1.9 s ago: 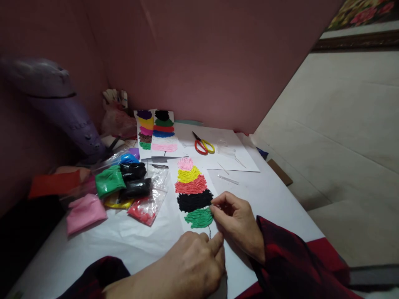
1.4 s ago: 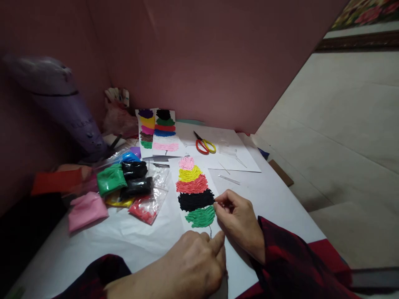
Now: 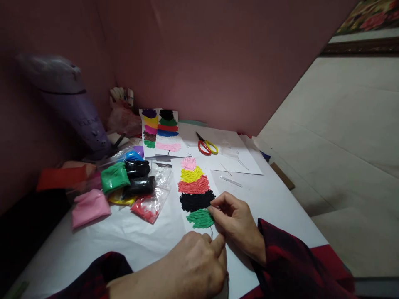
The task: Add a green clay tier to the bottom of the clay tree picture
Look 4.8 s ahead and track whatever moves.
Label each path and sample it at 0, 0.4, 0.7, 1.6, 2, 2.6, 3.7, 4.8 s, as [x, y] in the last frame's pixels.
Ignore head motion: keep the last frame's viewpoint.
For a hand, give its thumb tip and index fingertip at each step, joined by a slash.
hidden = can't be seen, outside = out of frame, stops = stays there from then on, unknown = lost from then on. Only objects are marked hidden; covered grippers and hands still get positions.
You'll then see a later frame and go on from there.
bunch of wooden toothpicks: [211, 206] [211, 206] [216, 203] [220, 204] [217, 206] [222, 203] [223, 207] [222, 213]
right hand: [210, 207]/[213, 209] [212, 207]/[212, 211] [214, 204]/[218, 208] [222, 205]/[224, 208] [217, 207]/[220, 211] [224, 203]/[225, 206] [223, 207]/[226, 210] [225, 213]/[226, 217]

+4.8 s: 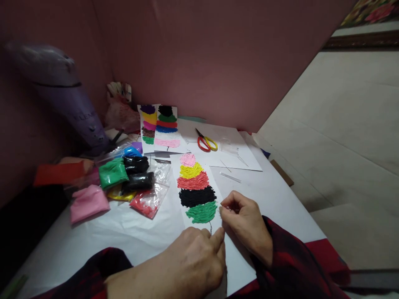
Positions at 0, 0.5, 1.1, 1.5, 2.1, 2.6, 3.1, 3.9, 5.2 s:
bunch of wooden toothpicks: [221, 208] [214, 216] [220, 210] [216, 212] [218, 209] [221, 206] [219, 205] [222, 203] [218, 210]
right hand: [224, 208]/[224, 212] [216, 217]/[218, 219] [224, 211]/[224, 214] [217, 213]/[220, 216] [220, 210]/[221, 213] [223, 205]/[226, 209] [220, 205]/[223, 210] [223, 204]/[226, 207] [220, 211]/[222, 214]

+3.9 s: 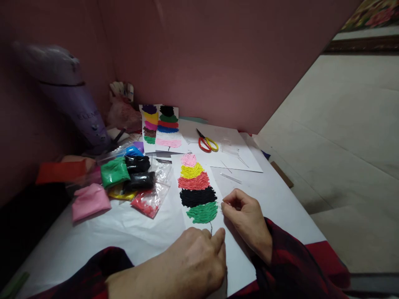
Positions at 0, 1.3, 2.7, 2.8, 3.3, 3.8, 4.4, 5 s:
bunch of wooden toothpicks: [223, 203] [219, 211] [220, 209] [222, 208] [221, 212] [215, 218] [221, 213] [225, 213]
left hand: [211, 263]/[221, 260] [212, 262]/[223, 256] [210, 261]/[223, 256] [211, 261]/[224, 257] [211, 262]/[221, 257] [212, 258]/[220, 253] [208, 257]/[220, 254] [228, 230]/[216, 238]
right hand: [224, 204]/[227, 208] [220, 212]/[222, 215] [223, 209]/[225, 213] [224, 209]/[226, 212] [221, 210]/[226, 214] [215, 216]/[218, 218] [224, 214]/[224, 218] [227, 203]/[221, 198]

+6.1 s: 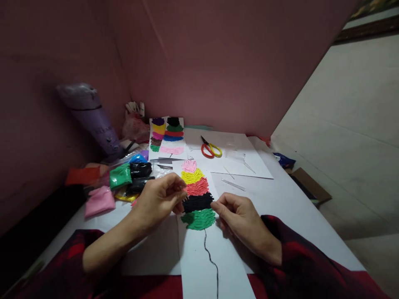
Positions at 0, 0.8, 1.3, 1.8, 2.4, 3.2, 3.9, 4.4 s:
bunch of wooden toothpicks: [186, 196] [203, 205] [203, 205] [203, 204] hidden hidden [196, 205] hidden
left hand: [188, 192]/[184, 192] [201, 199]/[198, 205] [201, 203]/[201, 205] [201, 203]/[200, 206] [197, 203]/[198, 207] [192, 205]/[193, 209] [193, 205]/[192, 208] [187, 206]/[189, 210]
right hand: [211, 201]/[218, 215] [211, 199]/[219, 214] [211, 200]/[219, 214] [211, 200]/[219, 214] [212, 200]/[219, 214] [214, 227]/[222, 227] stops

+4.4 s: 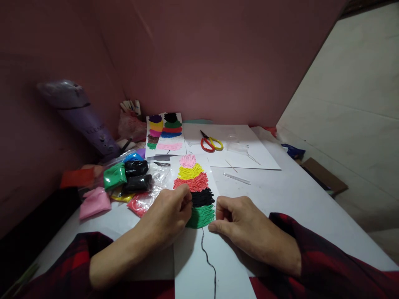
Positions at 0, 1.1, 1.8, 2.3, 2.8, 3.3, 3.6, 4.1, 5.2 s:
bunch of wooden toothpicks: hidden [174, 198] [189, 217] [190, 215] [188, 219] [180, 216] [187, 216] [186, 220] [187, 216]
left hand: [186, 204]/[187, 208] [172, 199]/[171, 203] [188, 215]/[185, 216] [190, 218]/[189, 218] [184, 221]/[184, 226] [176, 218]/[177, 222] [184, 219]/[184, 224] [183, 223]/[183, 228] [184, 219]/[185, 223]

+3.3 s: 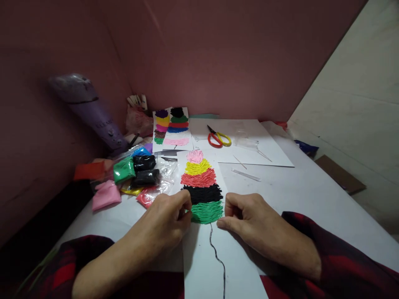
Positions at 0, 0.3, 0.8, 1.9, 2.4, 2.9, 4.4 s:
left hand: [184, 213]/[185, 217] [192, 214]/[192, 218] [191, 217]/[192, 223] [192, 214]/[193, 218] [182, 211]/[183, 216] [188, 216]/[190, 220] [189, 216]/[190, 220]

